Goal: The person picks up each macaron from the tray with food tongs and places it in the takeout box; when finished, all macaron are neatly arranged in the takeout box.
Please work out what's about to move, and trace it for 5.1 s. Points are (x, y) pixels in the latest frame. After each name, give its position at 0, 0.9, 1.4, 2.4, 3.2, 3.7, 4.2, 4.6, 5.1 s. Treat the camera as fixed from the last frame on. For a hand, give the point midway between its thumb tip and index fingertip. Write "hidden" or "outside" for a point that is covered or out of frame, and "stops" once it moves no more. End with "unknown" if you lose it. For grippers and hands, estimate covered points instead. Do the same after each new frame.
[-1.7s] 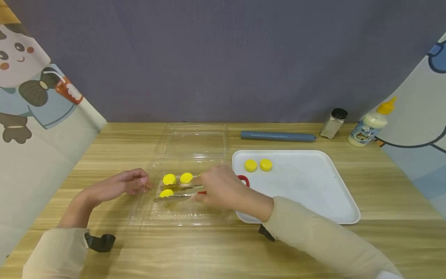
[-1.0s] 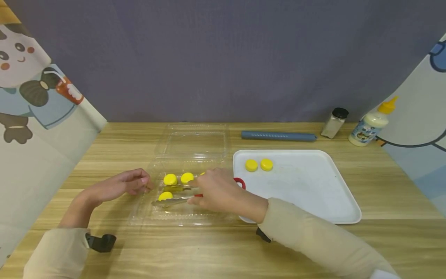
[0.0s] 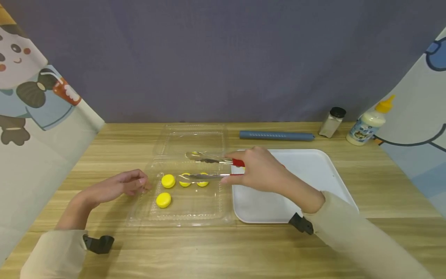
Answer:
metal tongs with red handles: (233, 167) (279, 158) (292, 161) (303, 166) (305, 167) (305, 162) (288, 160) (265, 162) (236, 173)
yellow macaron: (265, 165) (265, 165) (265, 165) (266, 163) (267, 161) (264, 154) (245, 156) (223, 161) (197, 178)
right hand: (224, 171) (270, 158) (286, 161) (296, 169) (300, 168) (298, 164) (278, 161) (255, 165) (229, 177)

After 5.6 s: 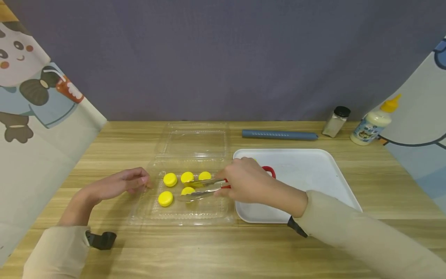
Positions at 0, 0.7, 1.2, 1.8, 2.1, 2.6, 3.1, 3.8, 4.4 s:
metal tongs with red handles: (223, 184) (217, 189) (215, 189) (233, 175) (248, 168) (275, 163) (286, 163) (290, 165) (288, 166)
right hand: (216, 190) (212, 196) (209, 195) (223, 178) (241, 169) (267, 164) (278, 164) (282, 167) (281, 167)

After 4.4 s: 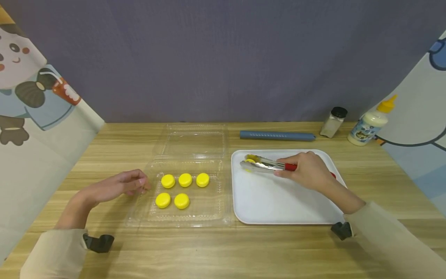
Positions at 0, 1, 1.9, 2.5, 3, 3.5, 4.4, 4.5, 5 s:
metal tongs with red handles: (286, 167) (292, 162) (245, 179) (234, 185) (232, 187) (242, 183) (292, 164) (301, 163) (338, 161)
yellow macaron: (250, 163) (248, 156) (204, 185) (201, 195) (201, 200) stops
right hand: (279, 168) (284, 163) (236, 186) (229, 192) (226, 193) (234, 188) (287, 162) (297, 159) (335, 154)

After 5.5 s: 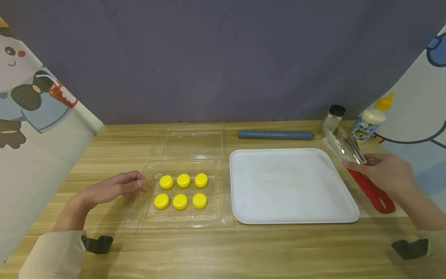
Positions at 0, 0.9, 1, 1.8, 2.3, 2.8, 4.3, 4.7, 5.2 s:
metal tongs with red handles: (360, 170) (369, 186) (368, 186) (370, 188) stops
right hand: (362, 161) (369, 185) (368, 186) (373, 179) (374, 181) unknown

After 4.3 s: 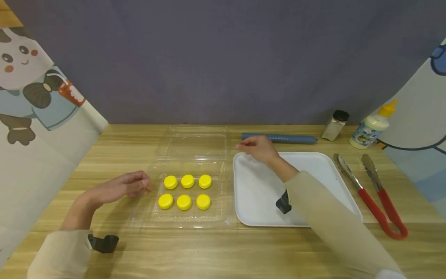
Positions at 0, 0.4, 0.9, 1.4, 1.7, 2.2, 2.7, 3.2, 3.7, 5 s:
clear plastic hinged takeout box: (189, 181) (189, 181) (189, 179) (188, 173) (188, 170) (187, 169) (187, 169) (186, 167) (187, 169) (185, 189)
right hand: (240, 146) (232, 147) (231, 145) (230, 140) (231, 136) (233, 129) (231, 120) (231, 118) (233, 121) (235, 197)

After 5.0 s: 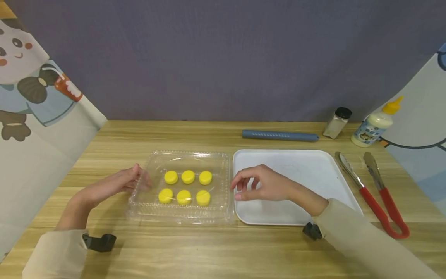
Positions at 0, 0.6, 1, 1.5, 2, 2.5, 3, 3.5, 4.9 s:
clear plastic hinged takeout box: (183, 187) (183, 187) (183, 187) (184, 183) (184, 178) stops
right hand: (235, 196) (237, 199) (238, 221) (240, 215) (236, 209) (235, 209) (234, 211) (231, 213) (231, 214)

